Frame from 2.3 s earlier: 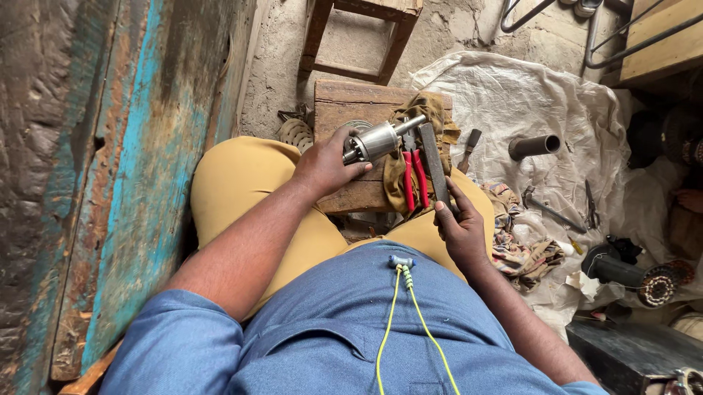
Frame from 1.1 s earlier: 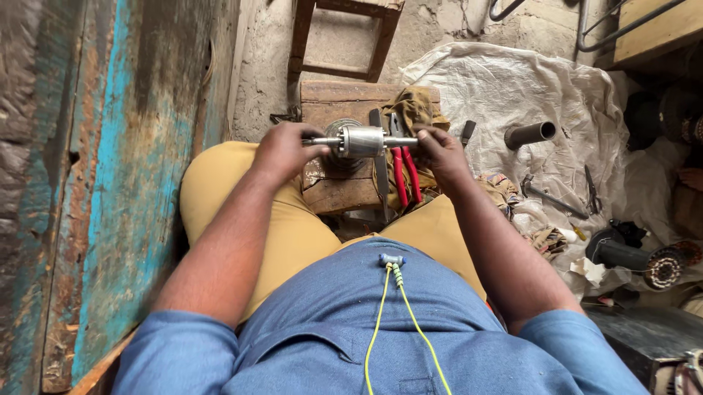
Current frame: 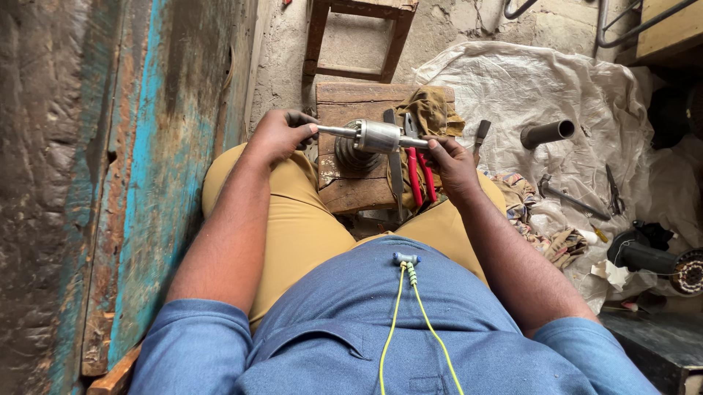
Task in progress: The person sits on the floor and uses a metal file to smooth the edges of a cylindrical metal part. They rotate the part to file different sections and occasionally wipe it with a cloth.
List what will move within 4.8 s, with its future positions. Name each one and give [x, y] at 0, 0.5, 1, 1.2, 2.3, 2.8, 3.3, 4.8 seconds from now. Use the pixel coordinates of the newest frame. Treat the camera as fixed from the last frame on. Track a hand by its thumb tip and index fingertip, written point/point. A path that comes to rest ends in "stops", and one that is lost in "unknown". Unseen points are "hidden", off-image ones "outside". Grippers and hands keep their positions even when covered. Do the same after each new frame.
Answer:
left hand: [315, 130]/[317, 127] [321, 121]/[311, 138] [324, 133]/[323, 127] [323, 133]/[321, 130] [331, 127]/[321, 135] stops

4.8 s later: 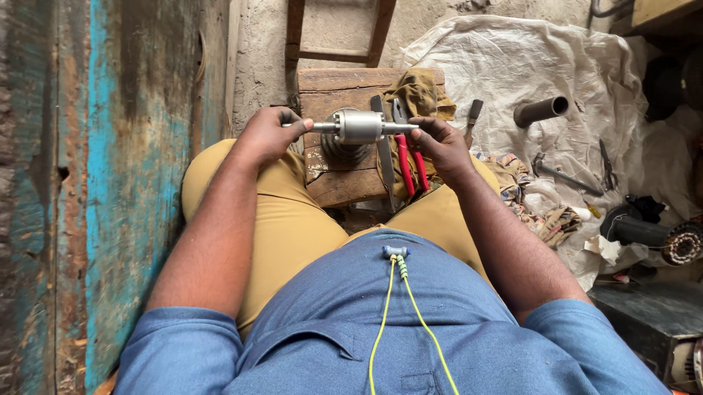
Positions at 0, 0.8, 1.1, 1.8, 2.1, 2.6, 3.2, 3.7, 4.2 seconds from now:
right hand: [414, 132]/[410, 122] [411, 129]/[404, 123] [410, 127]/[401, 124] [407, 127]/[402, 119] [359, 154]/[367, 118] [349, 152]/[347, 121] [388, 146]/[387, 123] [395, 136]/[392, 128] [401, 129]/[397, 127]

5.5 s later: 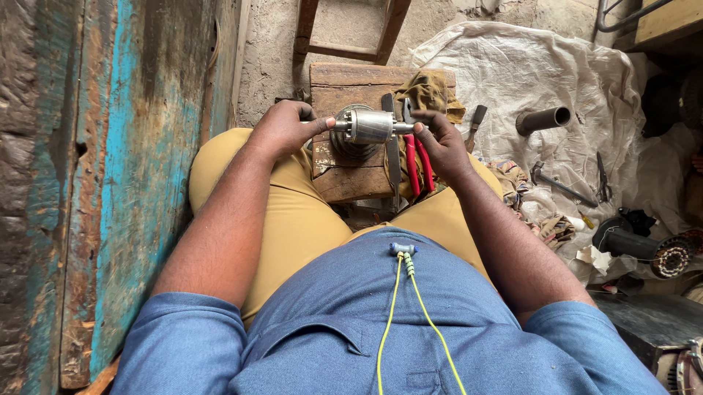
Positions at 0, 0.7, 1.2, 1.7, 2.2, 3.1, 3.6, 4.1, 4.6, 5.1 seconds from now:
flat metal file: [392, 149] [392, 149] [392, 149] [392, 144] [419, 156] [384, 115] [383, 102] [377, 91] [378, 111] [387, 131]
left hand: [335, 125]/[314, 130] [352, 119]/[312, 95] [375, 148]/[362, 100] [373, 148]/[354, 105] [371, 148]/[347, 111] [366, 156]/[348, 120] [373, 154]/[350, 120] [370, 154]/[349, 118] stops
right hand: [416, 127]/[413, 115] [367, 150]/[390, 115] [360, 179]/[373, 160] [386, 175]/[404, 134] [435, 184]/[428, 171] [393, 145]/[396, 141] [393, 141]/[398, 109] [387, 128]/[393, 96] [389, 140]/[392, 110] [398, 161]/[401, 131]

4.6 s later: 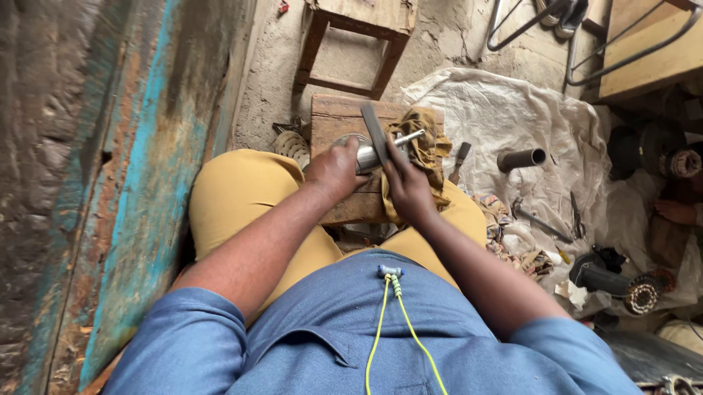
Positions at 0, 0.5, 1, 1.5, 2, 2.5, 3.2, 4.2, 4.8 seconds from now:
flat metal file: [377, 138] [384, 157] [415, 177] [377, 129] [389, 178] [377, 165] [368, 119] [365, 117] [372, 145]
right hand: [386, 165]/[390, 138] [394, 185]/[398, 158] [414, 210]/[422, 177] [388, 164]/[387, 137] [404, 210]/[402, 184] [388, 193]/[382, 165] [381, 159]/[378, 131] [377, 155]/[375, 127] [384, 176]/[381, 148]

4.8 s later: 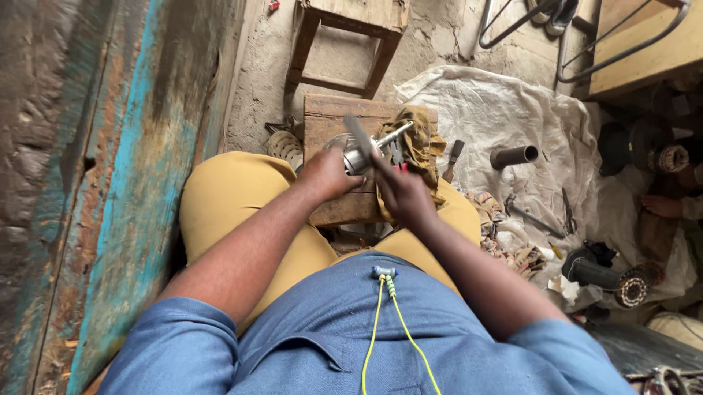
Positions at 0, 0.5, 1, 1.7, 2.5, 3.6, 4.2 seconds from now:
cylindrical metal rotor with shaft: [359, 157] [359, 154] [358, 153] [363, 152] [362, 157] [373, 145] hidden
flat metal file: [365, 146] [364, 151] [368, 148] [408, 186] [412, 121] stops
red-handled pliers: [400, 161] [400, 161] [400, 161] [400, 161] [403, 170] [446, 173] outside
left hand: [362, 182]/[342, 141] [361, 181]/[342, 138] [362, 179]/[341, 137] [366, 181]/[343, 132] [361, 185]/[342, 135] [372, 173]/[353, 144] [381, 172]/[365, 140]
right hand: [377, 177]/[373, 149] [378, 181]/[375, 153] [377, 180]/[373, 152] [415, 219]/[415, 194] [395, 201]/[409, 194] [486, 191]/[474, 162] [118, 238]/[90, 196]

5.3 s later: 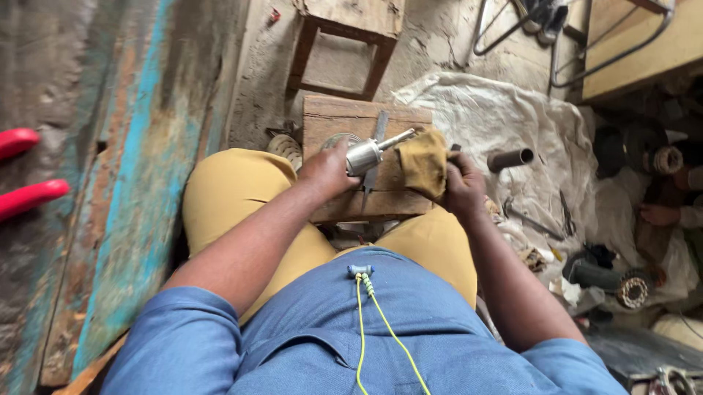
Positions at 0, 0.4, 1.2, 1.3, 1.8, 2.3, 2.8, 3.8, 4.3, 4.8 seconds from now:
cylindrical metal rotor with shaft: [362, 157] [362, 155] [361, 150] [358, 151] [347, 159] [347, 179] [341, 155] [334, 135] [307, 110] [318, 106]
mustard-brown cloth rag: [423, 162] [388, 158] [411, 129] [388, 152] [372, 133] [372, 178] [448, 180] [399, 179] [424, 183] [424, 183]
round stepped metal pulley: [342, 145] [342, 145] [342, 145] [342, 145] [342, 145] [342, 145] [342, 145] [342, 145] [337, 154] [329, 180]
left hand: [357, 184]/[345, 138] [349, 167]/[346, 137] [349, 181]/[340, 138] [348, 172]/[337, 135] [349, 178]/[335, 165] [329, 186]/[342, 134] [342, 184]/[329, 138] [345, 159]/[322, 130] [325, 125]/[299, 115] [338, 125]/[313, 112]
right hand: [446, 165]/[439, 162] [376, 172]/[376, 147] [420, 116]/[414, 113] [379, 158]/[379, 152] [350, 120]/[359, 129] [375, 195]/[370, 173] [461, 188]/[468, 166] [384, 195]/[395, 165] [333, 167]/[349, 128] [342, 169]/[349, 152]

